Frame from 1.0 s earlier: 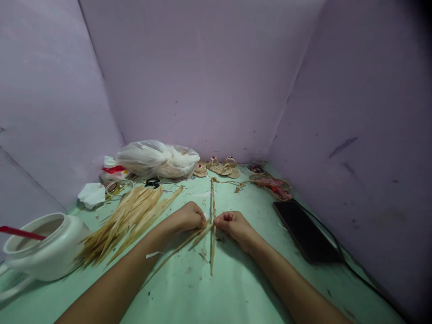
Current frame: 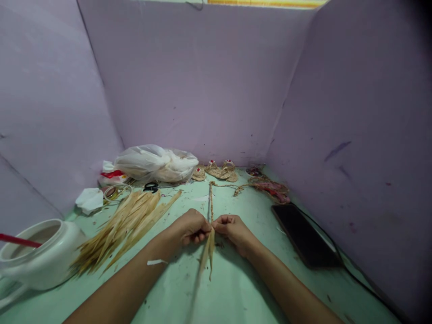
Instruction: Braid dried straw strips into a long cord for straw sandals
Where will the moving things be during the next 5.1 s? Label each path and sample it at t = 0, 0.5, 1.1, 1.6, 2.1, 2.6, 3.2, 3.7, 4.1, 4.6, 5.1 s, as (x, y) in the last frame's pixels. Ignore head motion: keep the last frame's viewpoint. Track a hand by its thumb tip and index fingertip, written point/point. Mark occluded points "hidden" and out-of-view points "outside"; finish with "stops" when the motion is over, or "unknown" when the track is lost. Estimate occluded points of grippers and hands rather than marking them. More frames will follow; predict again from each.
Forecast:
slender straw strip: (201, 270) (205, 275) (225, 280) (229, 281) (230, 290) (246, 273) (248, 279) (250, 284) (254, 286) (232, 286) (210, 287)
left hand: (210, 232)/(210, 233) (212, 229)/(208, 227) (213, 232)/(209, 231) (213, 230)/(211, 231) (213, 230)/(209, 229) (214, 229)/(211, 230) (208, 235)/(207, 238) (218, 236)/(214, 240) (211, 233)/(212, 236) (209, 235)/(206, 239) (208, 230)/(206, 234)
right hand: (211, 226)/(214, 228) (212, 226)/(214, 228) (212, 226)/(216, 229) (212, 225)/(215, 230) (219, 234)/(216, 238) (222, 219)/(223, 224) (216, 234)/(214, 233) (212, 231)/(216, 231) (210, 230)/(213, 234) (220, 234)/(217, 238) (208, 242)/(204, 245)

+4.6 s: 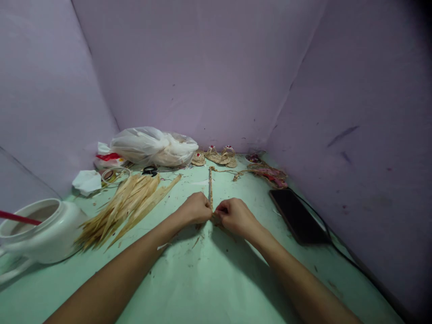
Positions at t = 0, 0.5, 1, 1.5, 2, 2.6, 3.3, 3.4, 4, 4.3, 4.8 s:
slender straw strip: (230, 259) (210, 259) (189, 260) (192, 260) (194, 254) (193, 258) stops
wide straw strip: (159, 197) (159, 197) (159, 197) (159, 197) (164, 210) (172, 227) (163, 235) (173, 224) (181, 227) (186, 228) (182, 237)
left hand: (209, 215)/(206, 219) (208, 211)/(207, 214) (208, 214)/(210, 215) (198, 210)/(199, 212) unknown
right hand: (219, 214)/(217, 218) (209, 221)/(204, 224) (208, 209)/(210, 216) (210, 213)/(213, 215) stops

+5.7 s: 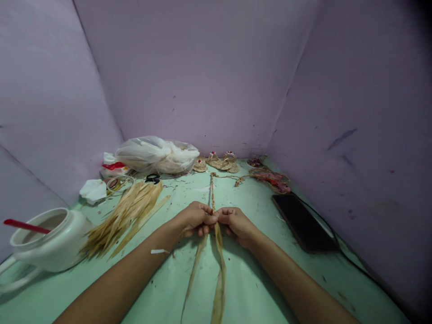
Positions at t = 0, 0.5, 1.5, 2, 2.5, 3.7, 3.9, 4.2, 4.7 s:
slender straw strip: (194, 268) (184, 258) (201, 267) (188, 273) (185, 263) (219, 264) (225, 264) (233, 271) hidden
wide straw strip: (221, 272) (235, 275) (255, 267) (265, 263) hidden hidden hidden hidden (285, 253)
right hand: (214, 219)/(214, 221) (214, 221)/(215, 223) (217, 226)/(214, 230) unknown

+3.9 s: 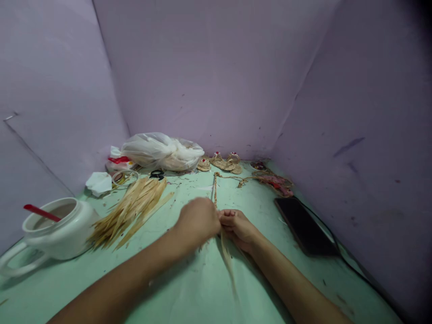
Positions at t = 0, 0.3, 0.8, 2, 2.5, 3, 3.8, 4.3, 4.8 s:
slender straw strip: (228, 261) (236, 268) hidden (262, 259) (261, 259) (260, 259) (221, 243) (201, 235) (201, 234)
wide straw strip: hidden hidden (288, 254) (181, 274) (174, 275) (178, 268) (184, 275) (185, 277) (185, 278)
right hand: (215, 221)/(217, 222) (212, 219)/(216, 223) (225, 223)/(221, 227) (224, 212)/(224, 217) (216, 224)/(218, 229) (222, 224)/(225, 229) (221, 224)/(222, 226) (218, 223)/(220, 227) (217, 223)/(219, 228)

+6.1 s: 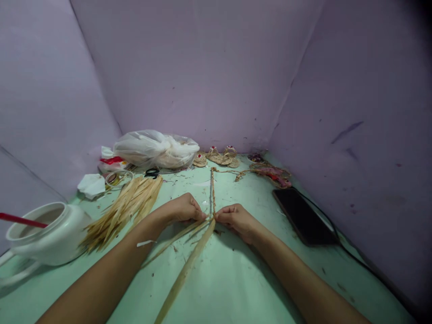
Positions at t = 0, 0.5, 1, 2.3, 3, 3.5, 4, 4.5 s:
narrow straw strip: (173, 240) (172, 255) (208, 273) (262, 259) (236, 267) (248, 247) (245, 268) (254, 258)
left hand: (207, 218)/(195, 221) (208, 220)/(203, 222) (213, 223)/(212, 227) (215, 224)/(216, 225) (214, 218)/(213, 217) stops

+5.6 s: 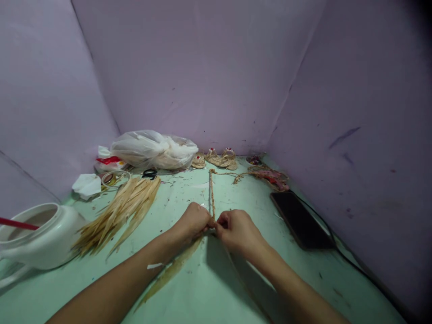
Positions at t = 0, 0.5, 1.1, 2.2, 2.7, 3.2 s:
wide straw strip: (171, 271) (184, 275) (183, 274) hidden (247, 276) (287, 265)
narrow straw strip: (240, 277) (243, 276) hidden hidden (192, 278) (199, 278)
right hand: (218, 225)/(217, 232) (224, 206)/(223, 217) (212, 222)/(213, 231) (209, 223)/(212, 221) (210, 226)/(212, 225) (219, 231)/(216, 237)

